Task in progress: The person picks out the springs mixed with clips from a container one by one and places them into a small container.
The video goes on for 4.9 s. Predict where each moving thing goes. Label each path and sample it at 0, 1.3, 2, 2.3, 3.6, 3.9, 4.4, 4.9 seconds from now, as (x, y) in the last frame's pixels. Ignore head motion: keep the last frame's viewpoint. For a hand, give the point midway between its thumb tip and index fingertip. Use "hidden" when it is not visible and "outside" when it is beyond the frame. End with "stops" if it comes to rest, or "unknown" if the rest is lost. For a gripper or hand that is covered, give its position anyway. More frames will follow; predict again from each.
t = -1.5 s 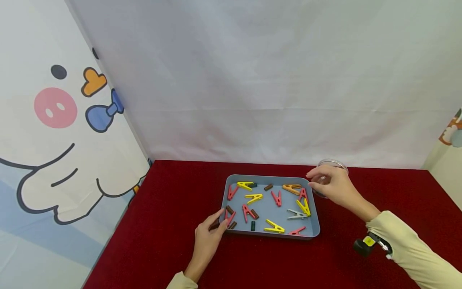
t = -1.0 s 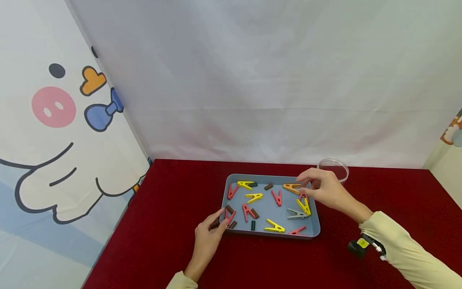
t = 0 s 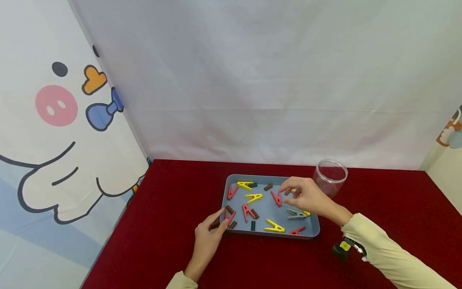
small brown rectangular spring: (254, 214) (254, 214) (254, 214) (254, 214) (260, 212) (262, 211) (265, 211) (269, 208)
right hand: (275, 195) (260, 200) (253, 205) (251, 207) (254, 208) (257, 207) (260, 207) (263, 205)

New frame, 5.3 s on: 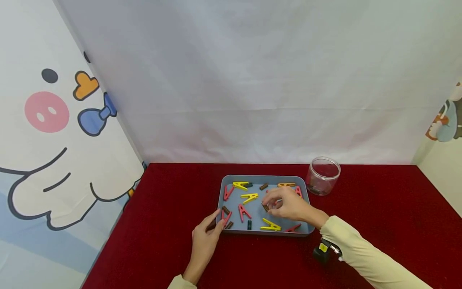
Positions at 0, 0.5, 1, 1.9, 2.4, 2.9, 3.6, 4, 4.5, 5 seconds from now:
small brown rectangular spring: (266, 208) (270, 206) (274, 204) (282, 201) (285, 197) (291, 191) (299, 183) (305, 180) (309, 177) (316, 172)
right hand: (260, 205) (264, 204) (268, 201) (275, 198) (279, 194) (284, 190) (292, 182) (297, 178) (302, 176) (308, 171)

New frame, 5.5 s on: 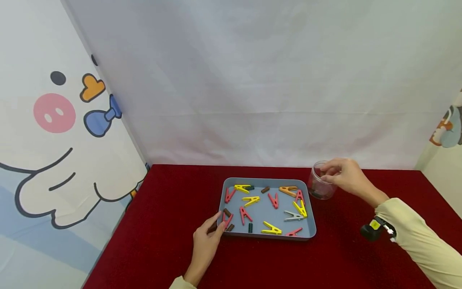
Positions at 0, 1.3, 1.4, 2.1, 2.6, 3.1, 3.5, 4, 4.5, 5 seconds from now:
right hand: (313, 173) (309, 176) (309, 176) (299, 183) (295, 188) (288, 193) (285, 196) (280, 200) (275, 203) (270, 207)

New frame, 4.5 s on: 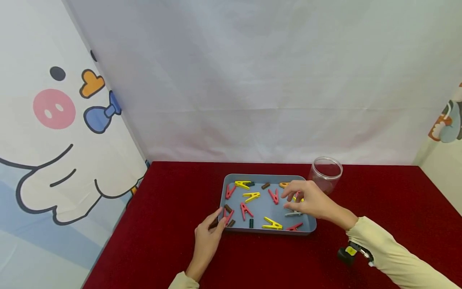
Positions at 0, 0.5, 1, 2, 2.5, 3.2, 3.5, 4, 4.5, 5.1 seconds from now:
right hand: (276, 199) (270, 203) (266, 206) (260, 212) (254, 215) (246, 218) stops

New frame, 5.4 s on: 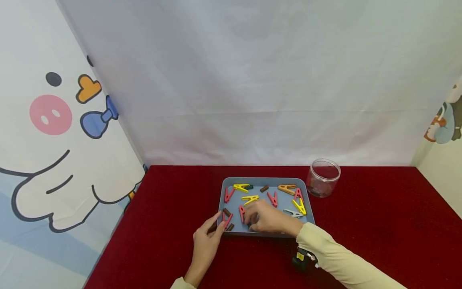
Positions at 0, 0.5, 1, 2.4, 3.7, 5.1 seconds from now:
small dark green rectangular spring: (250, 224) (253, 223) (258, 222) (274, 209) (294, 198) (309, 185)
right hand: (244, 222) (248, 220) (254, 220) (269, 210) (287, 197) (301, 183)

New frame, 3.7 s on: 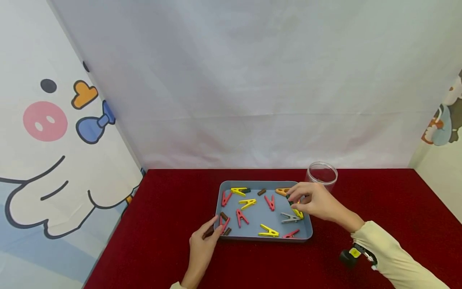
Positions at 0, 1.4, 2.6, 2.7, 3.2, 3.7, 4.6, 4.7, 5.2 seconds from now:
small dark green rectangular spring: (291, 202) (306, 188) (318, 177) (319, 176) hidden hidden hidden hidden hidden
right hand: (284, 201) (298, 187) (309, 177) (310, 176) (313, 175) (311, 173) (297, 177) (295, 177) (287, 181)

